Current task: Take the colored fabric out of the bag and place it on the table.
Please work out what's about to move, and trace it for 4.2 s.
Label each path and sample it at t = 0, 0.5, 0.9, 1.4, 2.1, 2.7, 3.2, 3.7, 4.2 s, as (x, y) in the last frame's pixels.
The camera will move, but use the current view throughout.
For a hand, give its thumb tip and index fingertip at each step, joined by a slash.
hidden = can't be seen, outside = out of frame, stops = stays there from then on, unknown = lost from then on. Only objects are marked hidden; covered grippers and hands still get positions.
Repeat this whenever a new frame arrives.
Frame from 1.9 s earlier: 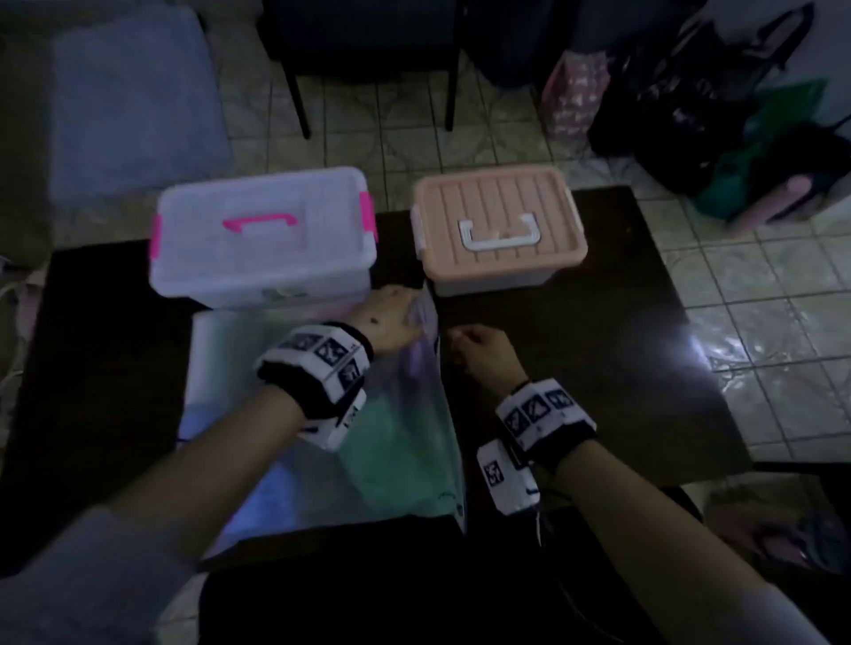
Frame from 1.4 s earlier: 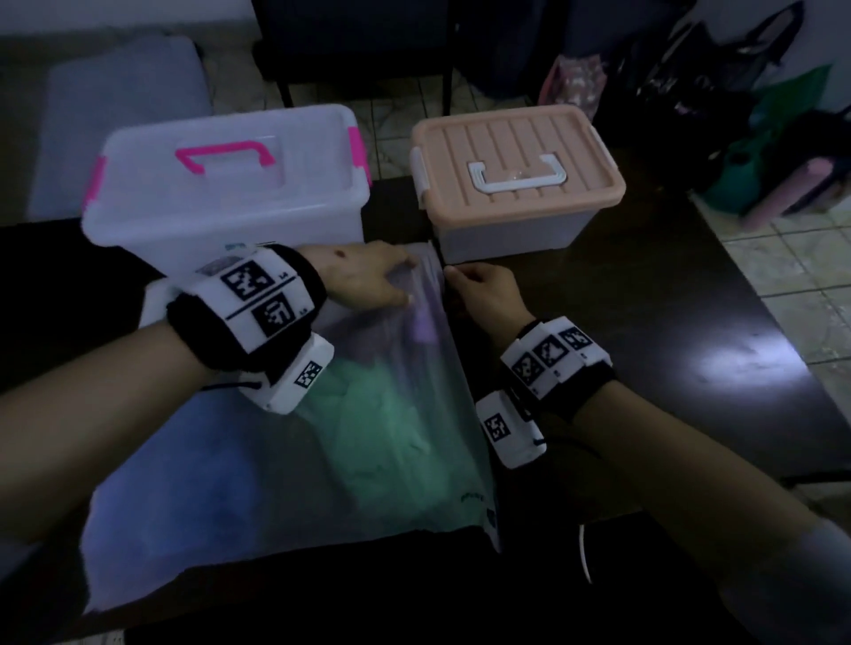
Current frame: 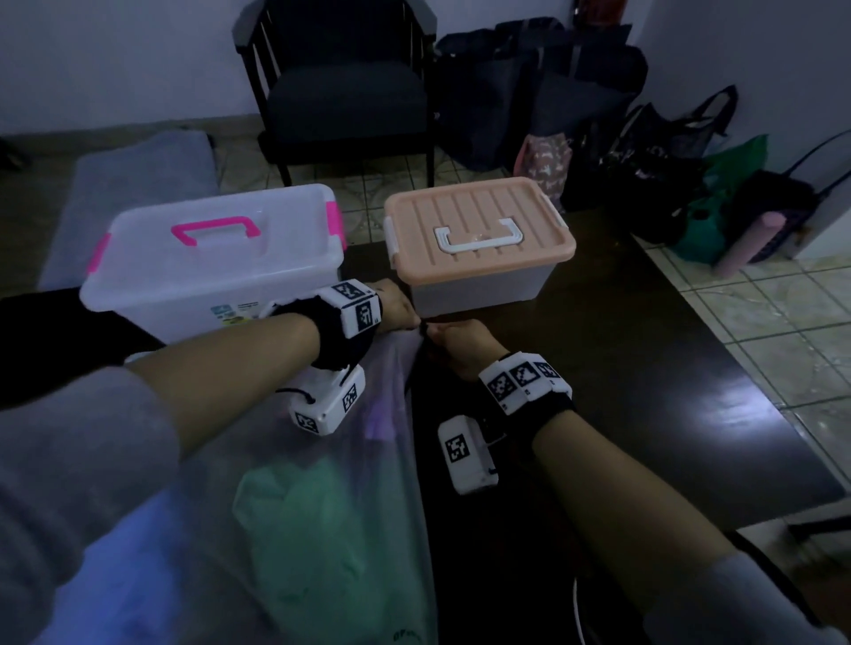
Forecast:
left hand: (417, 322)/(412, 320) (402, 317)/(400, 315) (401, 317)/(403, 317) (430, 359)/(428, 350) (425, 372)/(424, 372) (424, 389)/(435, 386) (418, 382)/(420, 387) (425, 373)/(424, 380) (419, 371)/(426, 376)
right hand: (426, 332)/(418, 334) (409, 330)/(412, 337) (409, 378)/(416, 388) (428, 390)/(425, 399) (423, 391)/(426, 401) (430, 396)/(423, 404) (425, 392)/(421, 401) (420, 396)/(422, 404) (412, 383)/(413, 389)

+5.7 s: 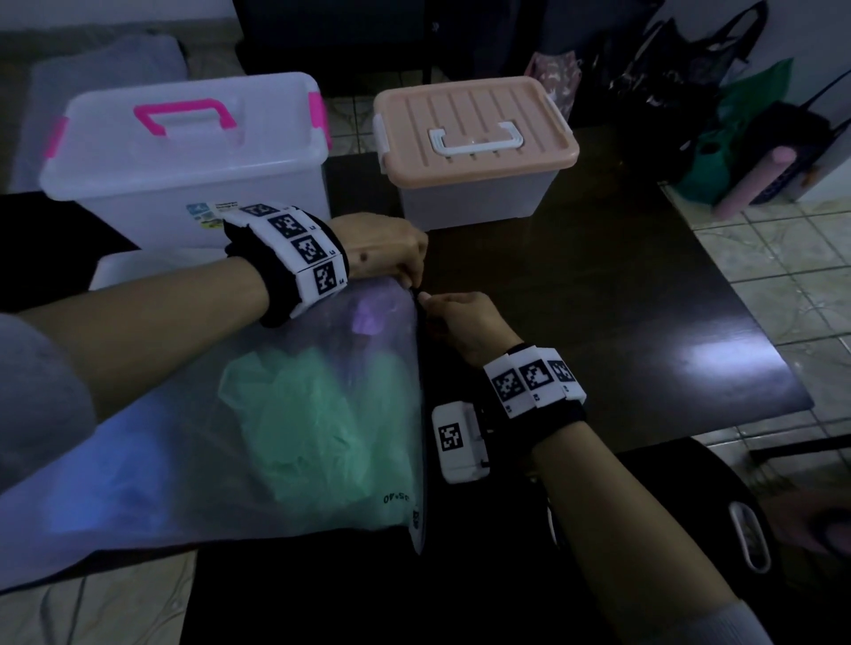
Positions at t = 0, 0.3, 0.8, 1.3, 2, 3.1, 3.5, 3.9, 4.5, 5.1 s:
translucent zip bag: (233, 406) (231, 406) (231, 406) (230, 403) (250, 399) (231, 403) (228, 403) (227, 402) (235, 400) (252, 396)
left hand: (413, 278)/(414, 270) (408, 283)/(414, 283) (416, 284)/(420, 287) (416, 280)/(414, 282) (420, 275)/(420, 280) (421, 283)/(418, 288) (420, 277)/(417, 282) (413, 260)/(430, 261) (417, 260)/(416, 267) (411, 260)/(412, 270)
right hand: (419, 297)/(412, 303) (420, 300)/(411, 305) (416, 303)/(406, 306) (405, 292)/(410, 301) (409, 301)/(410, 307) (414, 320)/(412, 321) (411, 300)/(409, 305) (413, 282)/(410, 290) (417, 297)/(420, 306) (403, 287)/(406, 315)

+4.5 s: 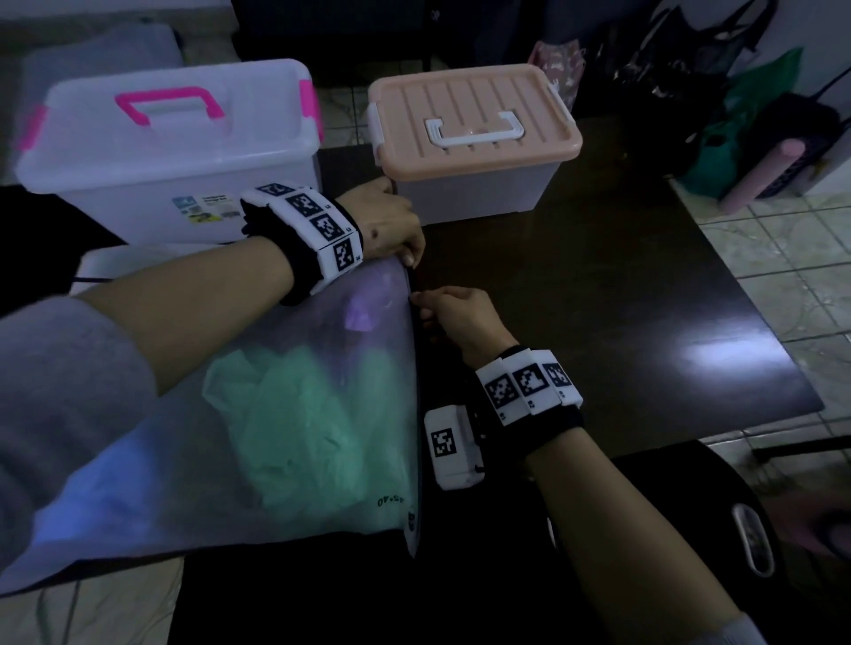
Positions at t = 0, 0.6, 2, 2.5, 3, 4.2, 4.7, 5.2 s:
translucent zip bag: (223, 402) (241, 397) (238, 401) (227, 390) (217, 398) (220, 395) (217, 399) (210, 395)
slim purple fabric roll: (360, 311) (360, 311) (360, 311) (360, 311) (360, 311) (360, 311) (349, 299) (350, 293)
left hand: (413, 256)/(412, 263) (407, 256)/(408, 266) (398, 266)/(391, 270) unknown
right hand: (413, 294)/(416, 304) (398, 284)/(401, 313) (413, 533)/(433, 563) (433, 360)/(430, 367) (411, 377)/(405, 384) (436, 263)/(429, 280) (357, 252)/(343, 280) (348, 258)/(348, 275)

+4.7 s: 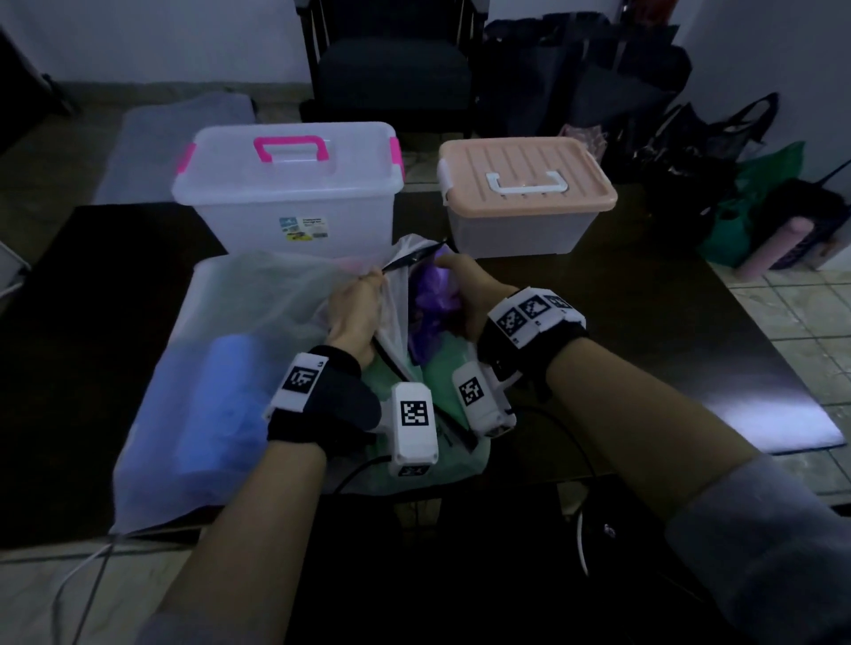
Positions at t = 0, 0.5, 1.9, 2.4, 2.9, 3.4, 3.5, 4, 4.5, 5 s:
translucent zip bag: (303, 379) (299, 374) (315, 376) (369, 375) (378, 368) (370, 373) stops
slim purple fabric roll: (429, 299) (427, 296) (629, 310) (672, 280) (672, 279) (693, 283) stops
mint green fabric roll: (445, 366) (445, 366) (445, 366) (445, 366) (445, 366) (503, 365) (505, 362) (618, 296) (731, 374) (743, 369)
left hand: (380, 273)/(396, 282) (383, 266)/(399, 274) (432, 268)/(447, 269) (463, 264)/(482, 269) (462, 259)/(481, 272) (456, 282)/(456, 290) (456, 281)/(470, 295) (457, 292)/(466, 315) (457, 290)/(468, 316) (440, 281)/(449, 297)
right hand: (431, 268)/(417, 289) (421, 272)/(419, 287) (618, 290)/(640, 304) (654, 282)/(687, 258) (689, 244)/(699, 234) (505, 369)/(521, 379) (507, 373)/(525, 385) (624, 286)/(632, 281) (715, 382)/(753, 342) (710, 322)/(756, 305)

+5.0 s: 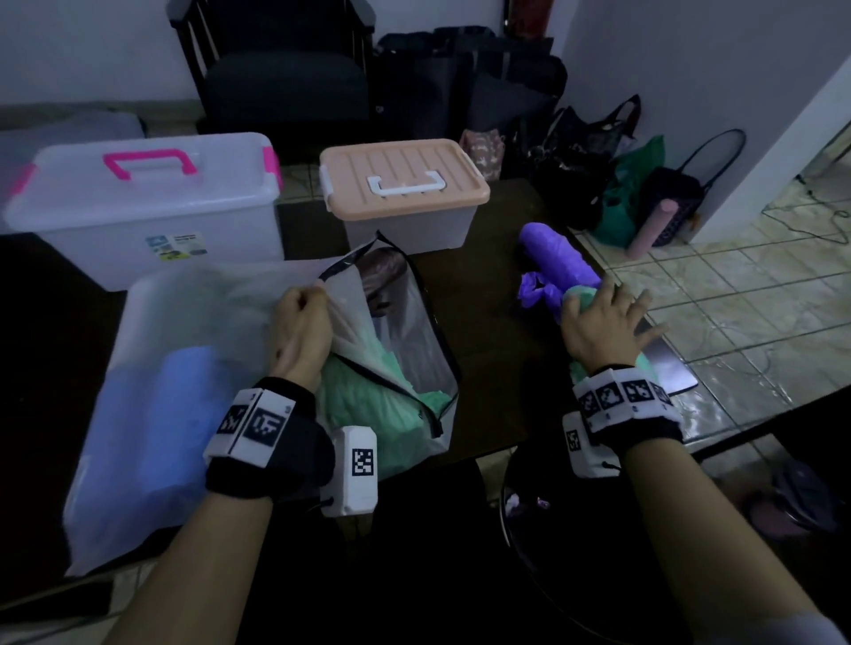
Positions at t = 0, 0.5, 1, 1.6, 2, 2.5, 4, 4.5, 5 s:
dark brown fabric roll: (380, 274) (358, 281) (375, 292) (508, 237) (507, 248) stops
loose purple fabric roll: hidden (356, 293) (356, 293) (356, 293) (356, 293) (356, 293) (346, 275) (374, 282) (478, 298)
left hand: (319, 284)/(331, 300) (289, 292)/(301, 290) (294, 287)/(314, 313) (297, 297)/(313, 314) (300, 298)/(312, 315) (297, 282)/(311, 313) (297, 282)/(310, 305) (300, 282)/(315, 309) (300, 284)/(313, 312)
right hand: (575, 294)/(611, 275) (393, 294)/(365, 262) (388, 326)/(396, 278) (519, 284)/(536, 234) (517, 288)/(528, 250) (438, 263)/(429, 274) (352, 255)/(341, 305) (361, 260)/(364, 284) (468, 281)/(491, 278)

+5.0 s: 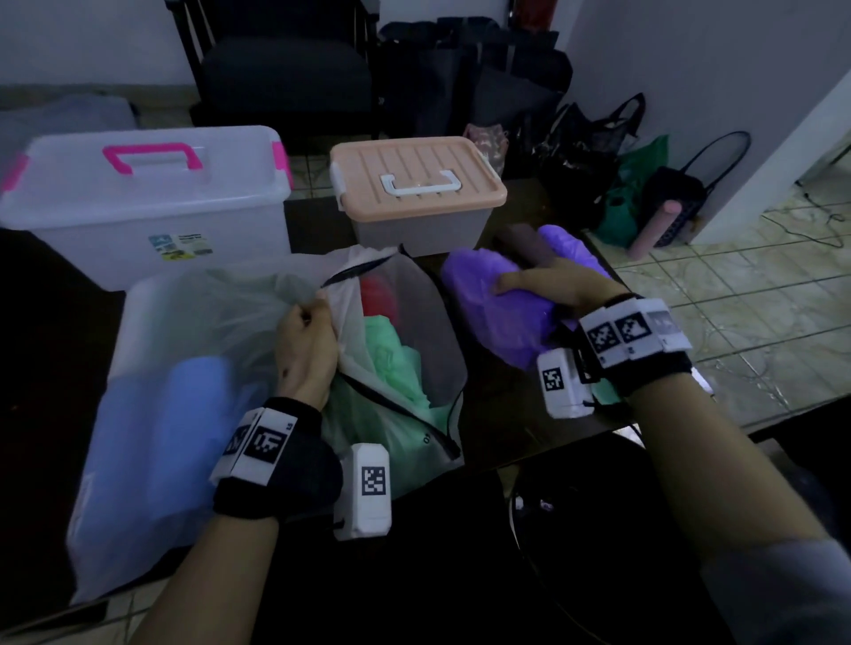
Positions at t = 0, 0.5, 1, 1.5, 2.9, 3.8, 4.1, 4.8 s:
loose purple fabric roll: (499, 306) (503, 278) (493, 298) stops
crumpled mint green fabric roll: (388, 370) (388, 370) (388, 370) (369, 384) (610, 334) (646, 383) stops
mint green fabric roll: hidden hidden hidden hidden (396, 388) (396, 388) (393, 383) (514, 315)
left hand: (315, 290)/(329, 319) (316, 288)/(330, 318) (308, 300)/(321, 318) (284, 310)/(312, 332) (293, 307)/(321, 345) (296, 311)/(318, 356) (291, 313)/(317, 353) (288, 316)/(314, 338)
right hand: (487, 287)/(508, 283) (498, 284)/(534, 263) (533, 231)/(532, 239) (351, 377)/(383, 362) (574, 349)/(611, 307) (546, 291)/(566, 274) (394, 364)/(404, 379) (508, 280)/(533, 273)

